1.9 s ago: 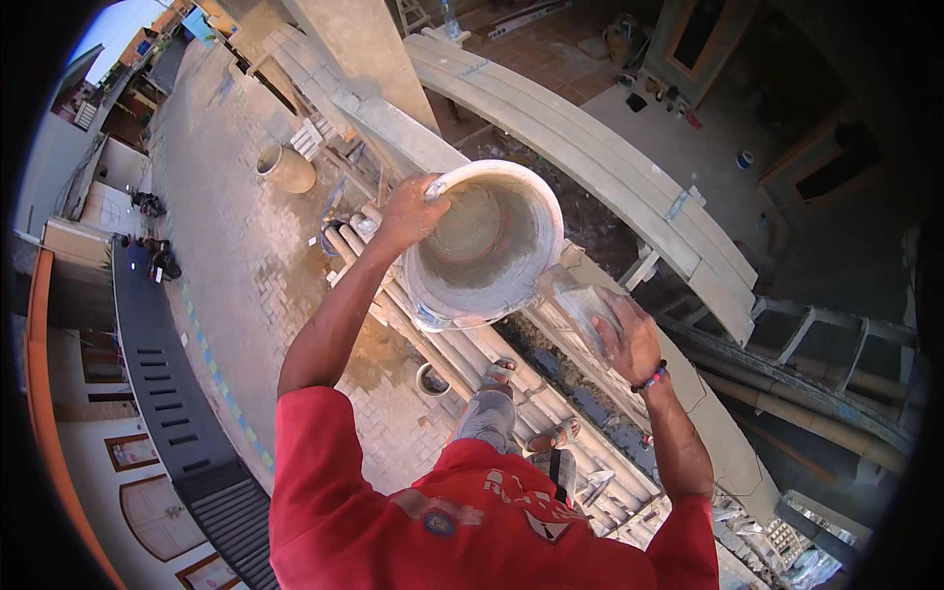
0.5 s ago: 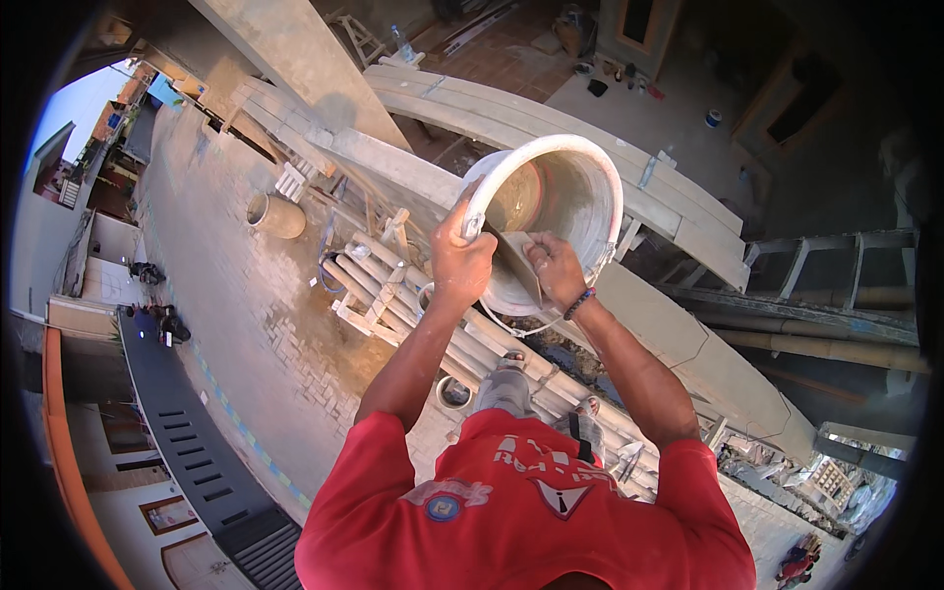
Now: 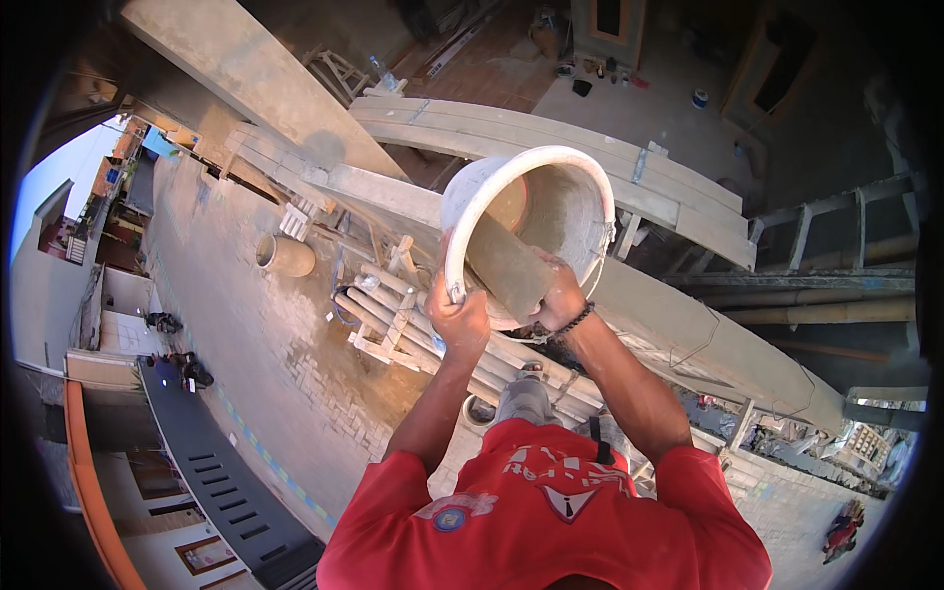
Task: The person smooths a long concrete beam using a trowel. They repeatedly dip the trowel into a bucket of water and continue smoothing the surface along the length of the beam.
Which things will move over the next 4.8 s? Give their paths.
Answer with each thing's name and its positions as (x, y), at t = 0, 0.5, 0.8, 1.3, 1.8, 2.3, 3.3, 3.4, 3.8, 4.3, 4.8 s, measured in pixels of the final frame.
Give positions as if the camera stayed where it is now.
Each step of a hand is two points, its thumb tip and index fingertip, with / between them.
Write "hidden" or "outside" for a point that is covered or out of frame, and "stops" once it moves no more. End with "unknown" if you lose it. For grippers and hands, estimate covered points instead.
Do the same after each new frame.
white plastic mortar bucket: (527, 236) (527, 235) (532, 232) (539, 235) (553, 238) (535, 238) (429, 212) (439, 212) (460, 212) stops
rectangular plastering trowel: (509, 268) (521, 206) (497, 234) (518, 256) (536, 212) (538, 263) (644, 328) (645, 349) (646, 378) (654, 390) (700, 411)
left hand: (468, 292)/(456, 251) (469, 258)/(463, 221) (475, 251)/(475, 213) (483, 228)/(490, 199) (500, 220)/(508, 195) (505, 232)/(507, 188) (413, 250)/(405, 247) (425, 249)/(416, 248) (449, 241)/(441, 246) (431, 286)/(422, 268) (501, 372)/(497, 367)
right hand: (526, 257)/(511, 251) (536, 204)/(541, 189) (503, 234)/(507, 213) (535, 273)/(527, 252) (550, 229)/(535, 207) (543, 254)/(544, 236) (666, 336)/(649, 323) (665, 354)/(650, 341) (661, 384)/(651, 371) (667, 400)/(657, 384) (700, 421)/(701, 416)

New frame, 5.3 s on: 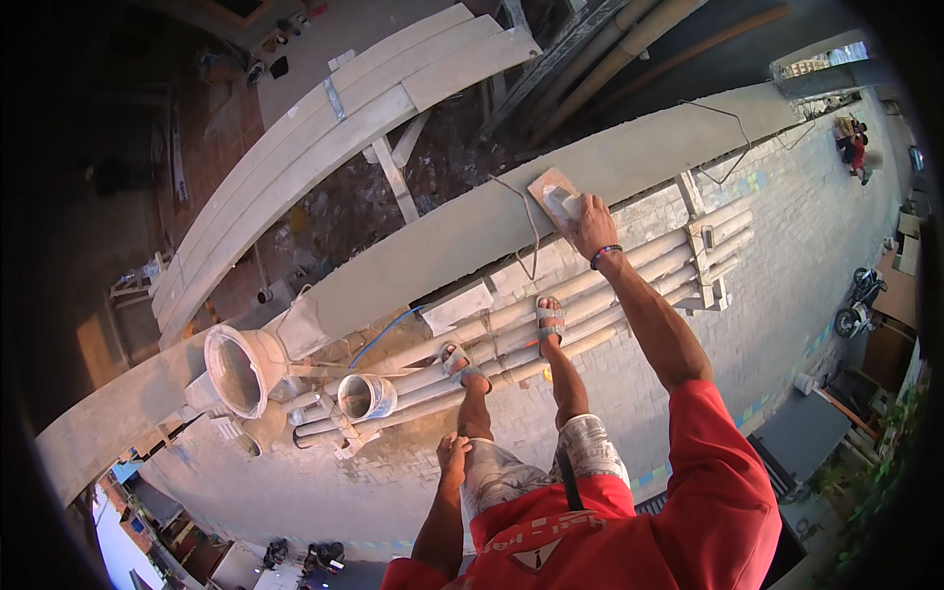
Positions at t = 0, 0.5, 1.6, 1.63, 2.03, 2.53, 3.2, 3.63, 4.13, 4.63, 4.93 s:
rectangular plastering trowel: (562, 204) (608, 233) (530, 180) (529, 180) (617, 149) (651, 144) (661, 127) (640, 158) (525, 187) (583, 163) (528, 181)
left hand: (460, 438)/(456, 432) (464, 437)/(461, 432) (470, 437)/(468, 432) (470, 437)/(468, 432) (471, 438)/(469, 435) (473, 434)/(471, 431) (469, 428)/(465, 426) (483, 414)/(480, 410) (482, 417)/(479, 413) (495, 327)/(478, 310) (543, 233)/(532, 202)
right hand: (571, 223)/(583, 203) (611, 247)/(623, 227) (540, 205)/(549, 180) (537, 205)/(545, 181) (615, 165)/(633, 148) (644, 151)/(663, 146) (659, 142)/(673, 132) (655, 161)/(641, 163) (536, 211)/(548, 191) (586, 185)/(606, 172) (535, 204)/(549, 187)

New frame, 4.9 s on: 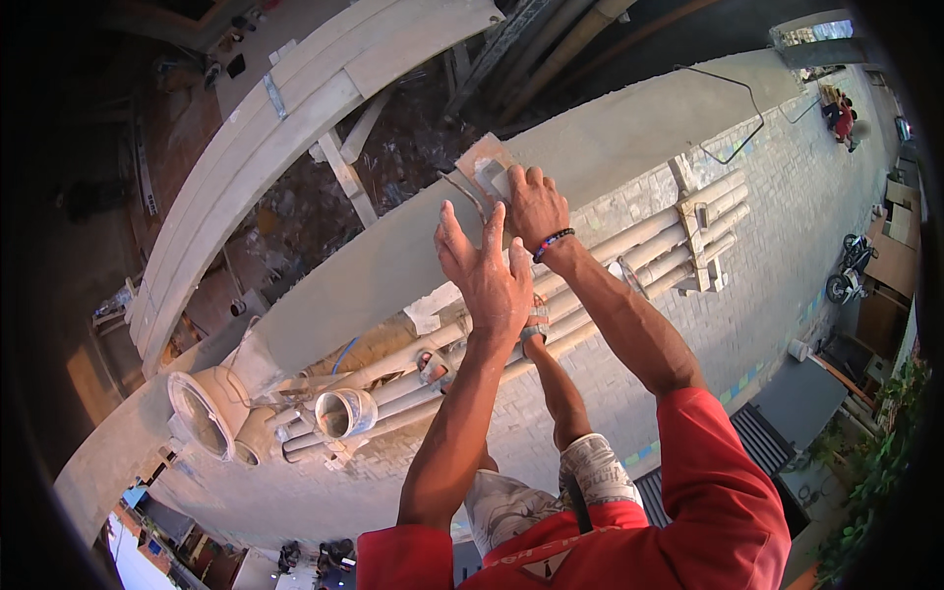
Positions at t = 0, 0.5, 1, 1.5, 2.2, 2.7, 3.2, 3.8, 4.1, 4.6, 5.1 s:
rectangular plastering trowel: (493, 173) (549, 144) (685, 111) (646, 112) (647, 117) (681, 116) (495, 194) (476, 186) (657, 122) (649, 54) (627, 72)
bent metal rod clamp: (478, 208) (448, 220) (435, 220) (433, 217) (432, 215) (431, 216) (417, 226) stops
left hand: (513, 245)/(495, 207) (470, 256)/(463, 219) (457, 264)/(441, 228) (459, 265)/(439, 227) (452, 265)/(436, 228) (452, 267)/(436, 228) (436, 269)/(423, 237) (428, 272)/(417, 239) (432, 269)/(421, 238) (429, 276)/(410, 247) (433, 275)/(415, 246)
right hand: (503, 201)/(519, 179) (557, 170)/(577, 148) (682, 115)/(700, 112) (650, 117)/(665, 112) (655, 122)/(668, 108) (690, 115)/(701, 107) (516, 208)/(531, 181) (490, 217)/(498, 193) (656, 129)/(677, 118) (650, 33)/(651, 36) (616, 52)/(624, 53)

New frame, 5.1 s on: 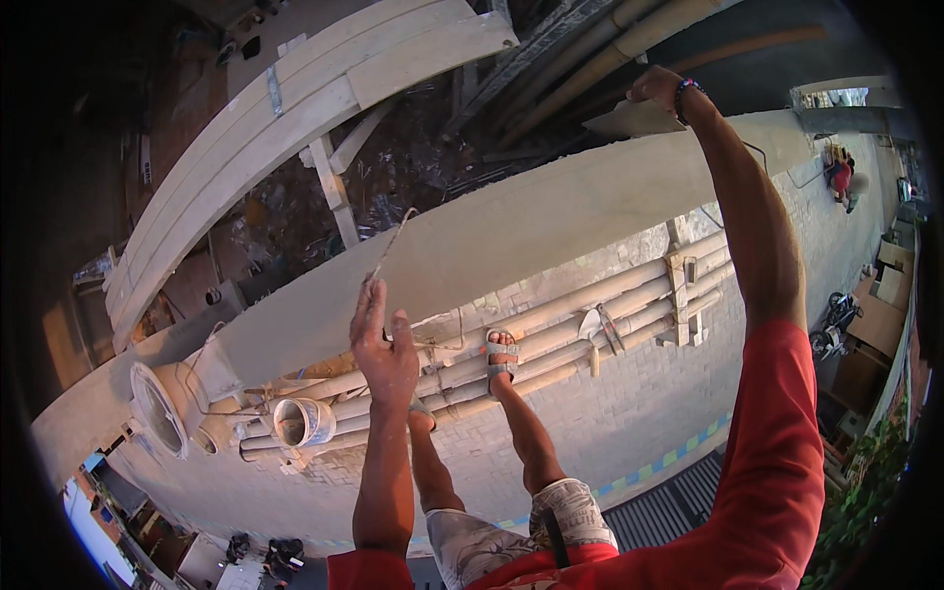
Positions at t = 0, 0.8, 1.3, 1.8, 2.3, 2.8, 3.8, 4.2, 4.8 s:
rectangular plastering trowel: (634, 118) (525, 147) (469, 165) (603, 233) (636, 216) (573, 214) (502, 232) (604, 182) (460, 225)
bent metal rod clamp: (381, 263) (384, 266) (387, 267) (401, 272) (415, 285) stops
left hand: (395, 317)/(379, 284) (409, 311)/(391, 279) (424, 311)/(403, 276) (436, 316)/(418, 280) (432, 343)/(414, 303) (414, 448)/(400, 428) (402, 469)/(394, 459) (399, 478)/(395, 470) (402, 471)/(396, 461)
right hand: (626, 96)/(634, 97) (520, 119)/(522, 124) (485, 133)/(474, 139) (624, 251)/(608, 237) (650, 225)/(643, 210) (585, 241)/(604, 219) (535, 245)/(547, 217) (610, 189)/(627, 177) (468, 261)/(480, 236)

